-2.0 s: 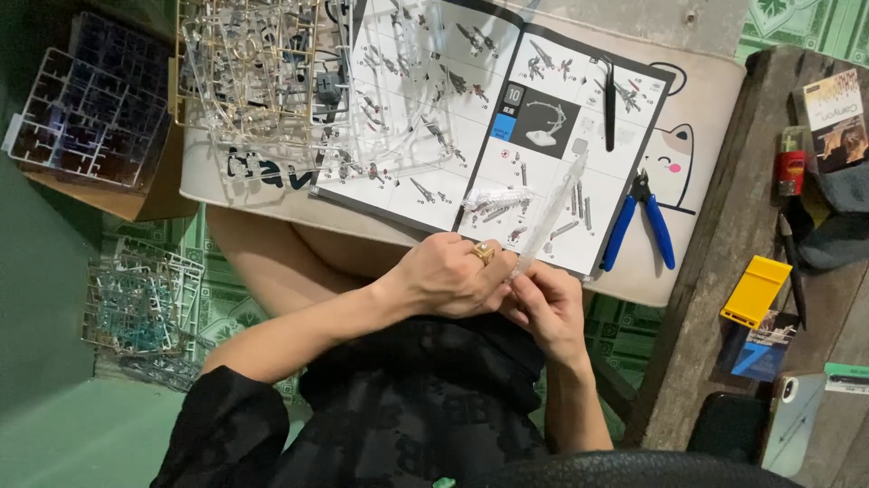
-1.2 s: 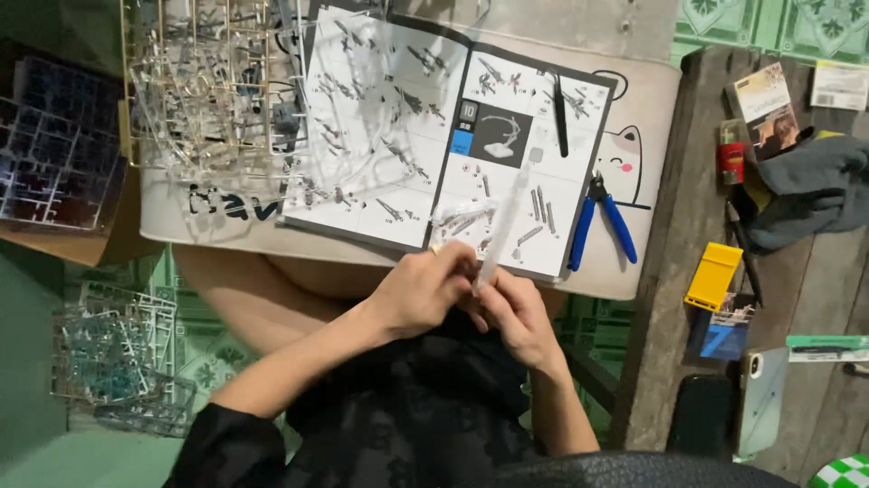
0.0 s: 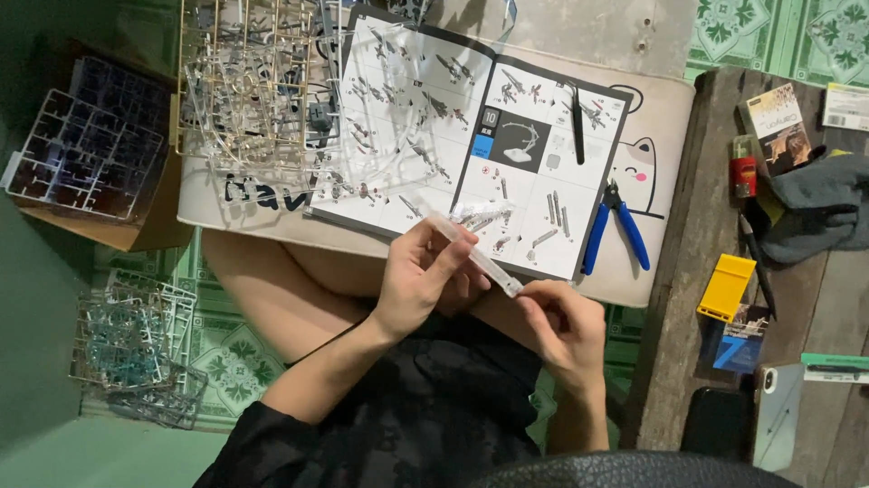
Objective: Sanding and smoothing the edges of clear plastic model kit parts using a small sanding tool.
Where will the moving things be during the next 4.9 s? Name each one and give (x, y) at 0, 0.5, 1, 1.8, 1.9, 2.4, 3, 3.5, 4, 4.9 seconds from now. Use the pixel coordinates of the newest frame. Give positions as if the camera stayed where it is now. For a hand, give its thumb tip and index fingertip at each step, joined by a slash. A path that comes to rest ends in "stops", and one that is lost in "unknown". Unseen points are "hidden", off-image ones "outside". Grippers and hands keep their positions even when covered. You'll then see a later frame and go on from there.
long clear plastic model part: (467, 248) (446, 238) (455, 251) (420, 262) (418, 265) (419, 269) (417, 265) (420, 261) (450, 255) (476, 243)
flat yellow plastic tool: (726, 287) (726, 287) (744, 274) (515, 312) (516, 315) (517, 316) (515, 320) (514, 316) (506, 317) (503, 305)
left hand: (468, 241)/(477, 238) (435, 228)/(446, 229) (446, 248)/(459, 232) (430, 272)/(441, 257) (430, 278)/(441, 262) (430, 277)/(443, 264) (430, 270)/(441, 265) (435, 275)/(445, 261) (452, 270)/(467, 264) (474, 254)/(474, 265)
right hand: (523, 297)/(518, 292) (736, 307)/(740, 298) (734, 290)/(746, 284) (518, 313)/(513, 288) (517, 312)/(511, 292) (509, 315)/(507, 296) (512, 319)/(506, 298) (522, 324)/(512, 297) (495, 322)/(495, 307) (490, 310)/(488, 310)

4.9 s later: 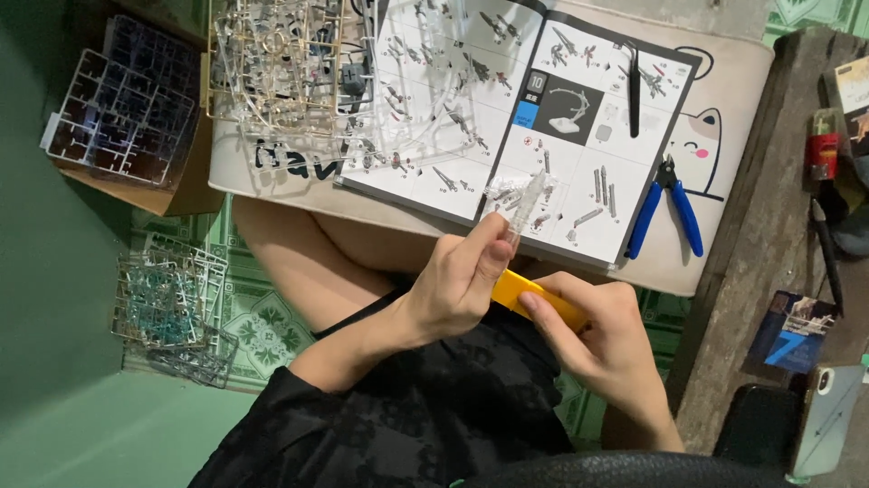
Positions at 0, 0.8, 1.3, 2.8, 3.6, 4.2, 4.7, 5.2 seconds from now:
long clear plastic model part: (513, 233) (522, 230) (518, 244) (529, 249) (517, 245) (519, 238) (515, 235) (473, 214)
flat yellow plastic tool: (538, 300) (534, 308) (548, 314) (536, 335) (516, 325) (531, 320) (513, 308) (538, 306)
left hand: (511, 246)/(510, 256) (516, 251)/(513, 263) (512, 246)/(525, 271) (519, 267)/(521, 282) (509, 258)/(513, 279) (507, 259)/(513, 276) (506, 252)/(509, 280) (470, 209)/(504, 238)
right hand: (524, 305)/(521, 305) (523, 316)/(525, 307) (535, 315)/(531, 316) (528, 340)/(526, 322) (514, 331)/(512, 318) (519, 319)/(511, 318) (513, 313)/(513, 301) (536, 303)/(537, 291)

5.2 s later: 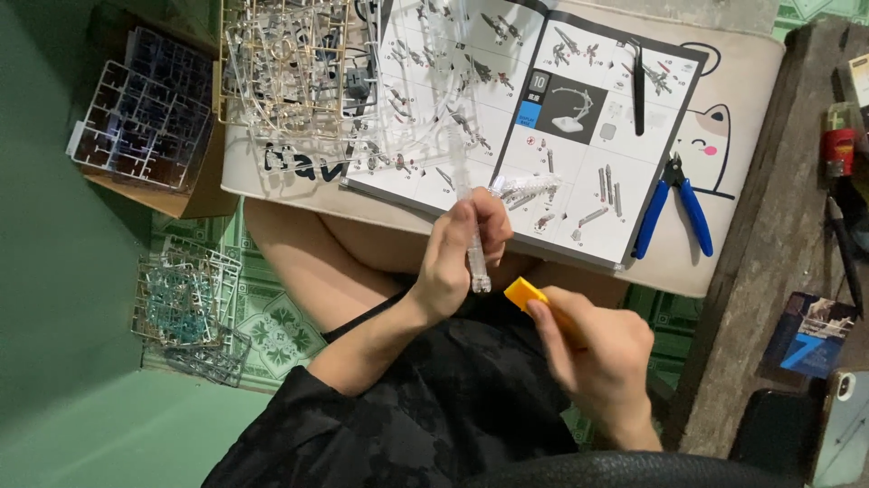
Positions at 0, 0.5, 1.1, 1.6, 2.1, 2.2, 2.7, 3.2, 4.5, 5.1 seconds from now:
long clear plastic model part: (468, 214) (460, 223) (455, 230) (469, 236) (461, 223) (459, 223) (431, 228) (420, 237) (471, 208) (487, 219)
flat yellow plastic tool: (536, 305) (526, 304) (527, 314) (542, 315) (525, 309) (522, 306) (508, 303) (499, 305) (527, 306) (526, 295)
left hand: (464, 209)/(500, 237) (468, 222)/(482, 241) (465, 236)/(481, 249) (476, 254)/(512, 260) (498, 258)/(489, 260) (497, 259)/(490, 259) (468, 239)/(473, 250) (454, 268)/(467, 268) (482, 225)/(514, 218) (472, 231)/(517, 208)
right hand: (535, 303)/(535, 291) (532, 297)/(531, 295) (530, 312)/(535, 304) (542, 308)/(538, 298) (530, 303)/(514, 297) (527, 299)/(507, 298) (515, 298)/(493, 292) (510, 295)/(484, 293) (513, 306)/(517, 283) (542, 293)/(521, 289)

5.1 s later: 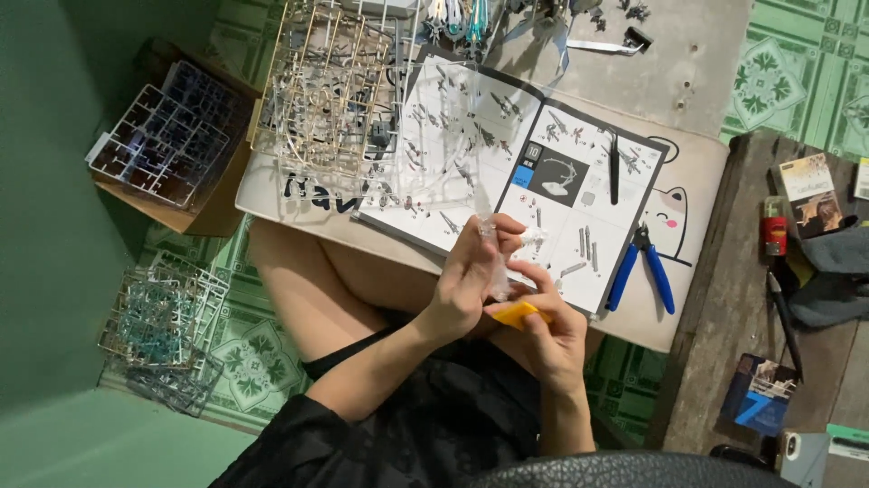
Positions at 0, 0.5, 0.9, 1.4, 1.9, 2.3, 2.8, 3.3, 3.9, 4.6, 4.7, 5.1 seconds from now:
long clear plastic model part: (490, 244) (456, 303) (415, 311) (399, 334) (382, 334) (402, 299) (424, 278) (438, 292) (425, 313) (411, 325) (411, 326) (403, 326)
flat yellow plastic tool: (517, 314) (516, 334) (544, 326) (455, 311) (455, 328) (488, 301) (506, 360) (509, 357) (498, 367) (481, 387) (483, 385) (488, 385)
left hand: (482, 249)/(517, 236) (444, 306)/(455, 294) (389, 317)/(386, 308) (401, 338)/(386, 324) (376, 339)/(366, 328) (378, 283)/(419, 286) (370, 226)/(416, 245) (381, 243)/(435, 261) (355, 250)/(415, 277) (330, 254)/(385, 298) (331, 256)/(385, 301) (326, 263)/(385, 301)
right hand: (531, 314)/(513, 309) (530, 335)/(513, 332) (545, 336)/(533, 314) (454, 353)/(435, 314) (446, 354)/(446, 342) (463, 348)/(460, 308) (519, 366)/(510, 355) (522, 361)/(517, 352) (499, 367)/(493, 351) (483, 393)/(482, 372) (486, 390)/(484, 368) (491, 380)/(490, 370)

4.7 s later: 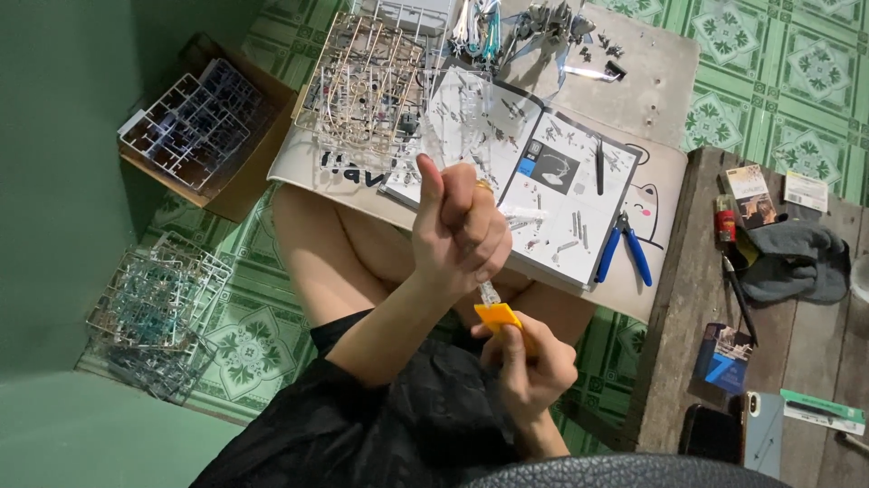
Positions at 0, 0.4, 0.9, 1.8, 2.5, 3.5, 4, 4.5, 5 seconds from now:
long clear plastic model part: (468, 233) (463, 231) (459, 228) (449, 215) (450, 224) (491, 218) (477, 210) (492, 209) (497, 214)
left hand: (415, 167)/(448, 214) (413, 170)/(448, 213) (409, 168)/(446, 210) (402, 176)/(440, 222) (401, 179)/(438, 222) (484, 180)/(492, 229) (460, 171)/(479, 220) (484, 175)/(493, 227) (485, 182)/(494, 233)

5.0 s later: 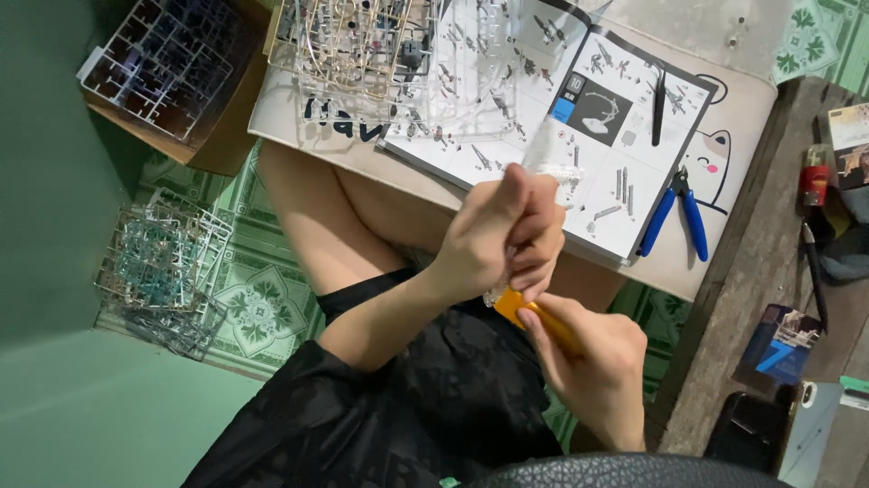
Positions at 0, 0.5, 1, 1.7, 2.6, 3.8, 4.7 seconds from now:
long clear plastic model part: (521, 214) (489, 207) (513, 206) (492, 211) (489, 221) (484, 217) (496, 208)
flat yellow plastic tool: (535, 320) (540, 341) (542, 335) (557, 347) (549, 357) (543, 338) (536, 330)
left hand: (505, 174)/(517, 233) (449, 163)/(482, 227) (488, 163)/(516, 225) (465, 124)/(486, 179) (450, 149)/(492, 205) (447, 158)/(484, 214) (474, 157)/(496, 217)
right hand: (530, 314)/(534, 302) (532, 337)/(542, 320) (534, 331)/(540, 312) (559, 344)/(572, 323) (551, 359)/(548, 330) (548, 334)/(552, 317) (542, 329)/(551, 316)

